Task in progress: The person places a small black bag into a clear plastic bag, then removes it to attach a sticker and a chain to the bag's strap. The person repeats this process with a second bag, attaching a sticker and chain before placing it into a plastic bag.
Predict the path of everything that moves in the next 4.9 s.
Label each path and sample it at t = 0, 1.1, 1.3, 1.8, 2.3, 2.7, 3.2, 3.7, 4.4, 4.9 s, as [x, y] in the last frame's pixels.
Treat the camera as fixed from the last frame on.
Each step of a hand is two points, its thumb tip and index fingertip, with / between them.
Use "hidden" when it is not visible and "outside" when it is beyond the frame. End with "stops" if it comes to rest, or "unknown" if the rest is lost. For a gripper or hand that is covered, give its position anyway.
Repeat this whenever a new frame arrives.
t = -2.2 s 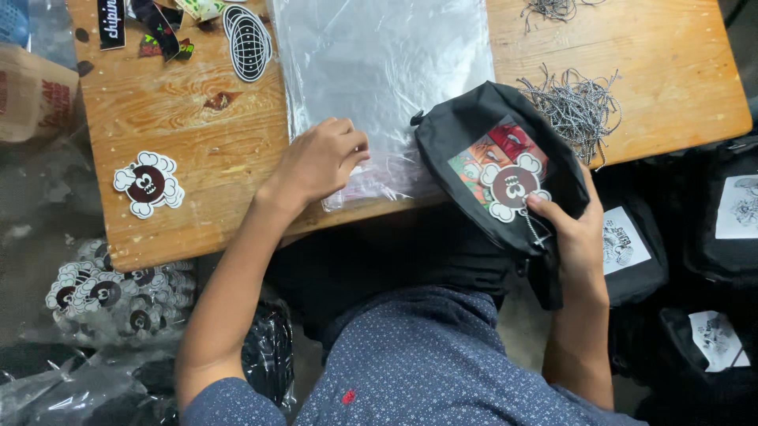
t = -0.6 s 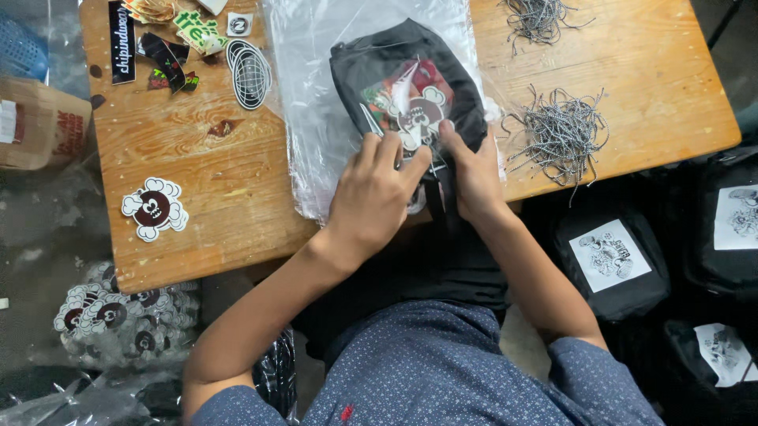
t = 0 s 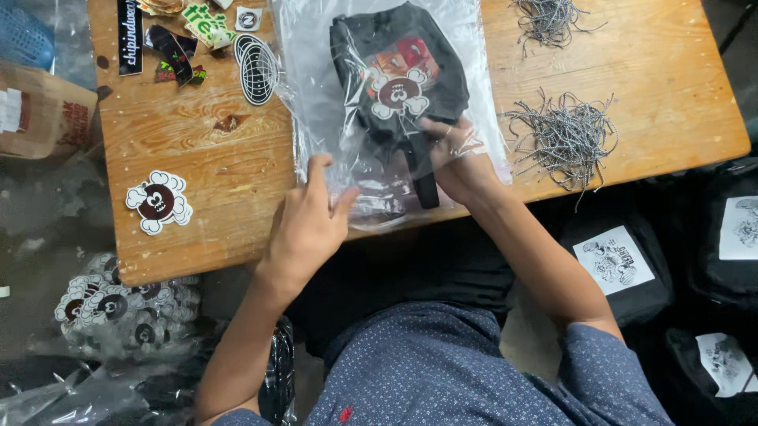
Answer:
small black pouch with skull tag: [398, 73] [418, 63] [420, 64] [408, 66] stops
black sticker with red and green print: hidden hidden hidden hidden hidden hidden hidden [141, 50] [177, 67] [483, 122]
left hand: [356, 193]/[334, 164] [318, 188]/[319, 160] [328, 197]/[326, 170] [330, 219]/[308, 170] [406, 88]/[376, 39] [402, 91]/[377, 45] [287, 36]/[299, 31] [145, 114]/[146, 103] [182, 53]/[204, 47] [429, 190]/[416, 134]
right hand: [418, 115]/[421, 94] [449, 124]/[456, 112] [445, 132]/[456, 113] [478, 200]/[485, 195] [404, 83]/[413, 31] [405, 85]/[414, 35] [375, 36]/[386, 8] [179, 90]/[160, 69] [199, 72]/[214, 74] [493, 165]/[502, 139]

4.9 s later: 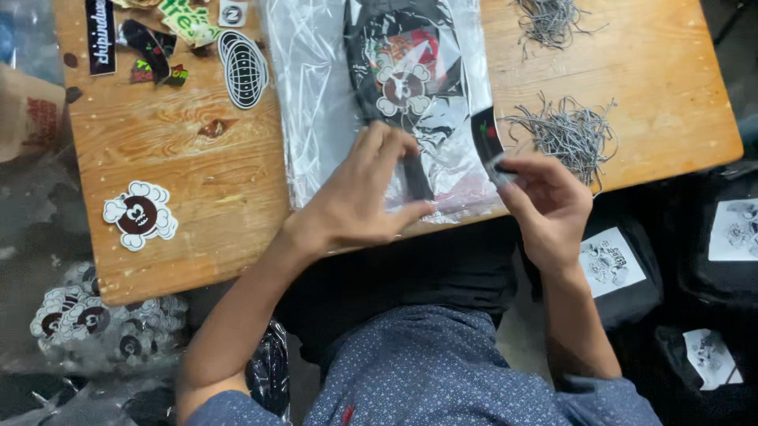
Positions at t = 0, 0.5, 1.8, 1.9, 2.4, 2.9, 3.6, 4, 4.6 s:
clear plastic bag: [385, 101] [391, 99] [388, 106] [389, 106] [385, 111] [383, 109] [382, 75] stops
black sticker with red and green print: [488, 142] [453, 186] hidden hidden hidden [401, 61] stops
left hand: [430, 210]/[416, 151] [421, 147]/[428, 145] [319, 208]/[317, 186] [321, 210]/[314, 190] [326, 223]/[352, 187] [333, 226]/[357, 187] [288, 126]/[306, 139] [285, 125]/[308, 143] [280, 122]/[296, 145]
right hand: [494, 181]/[504, 155] [455, 208]/[444, 202] [484, 207]/[490, 193] [498, 204]/[501, 187] [495, 193]/[498, 193] [481, 188]/[467, 155] [498, 85]/[488, 104] [488, 190]/[486, 137] [478, 105]/[471, 123]

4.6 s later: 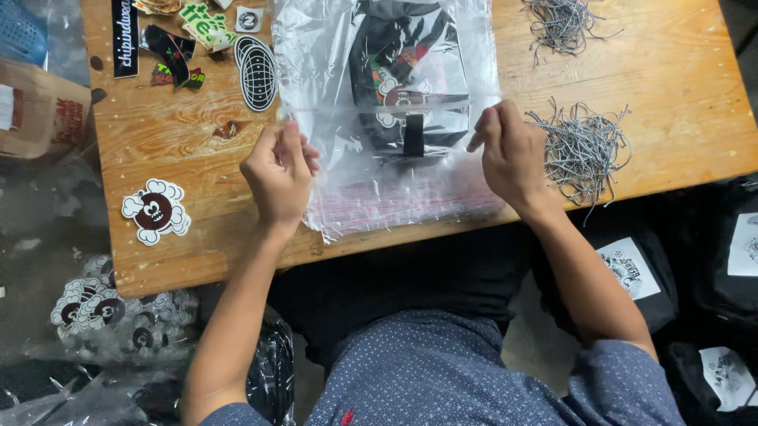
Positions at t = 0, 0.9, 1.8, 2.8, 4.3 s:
small black pouch with skull tag: [409, 78] [409, 78] [409, 78] [409, 78] [197, 329]
clear plastic bag: [388, 80] [390, 81] [388, 78] [393, 83] [201, 330]
left hand: [292, 124]/[307, 146] [311, 124]/[288, 140] [395, 161]/[388, 110] [381, 172]/[373, 108] [109, 399]/[83, 380]
right hand: [489, 111]/[481, 128] [465, 110]/[475, 124] [433, 132]/[457, 85] [410, 155]/[420, 101] [280, 271]/[262, 263]

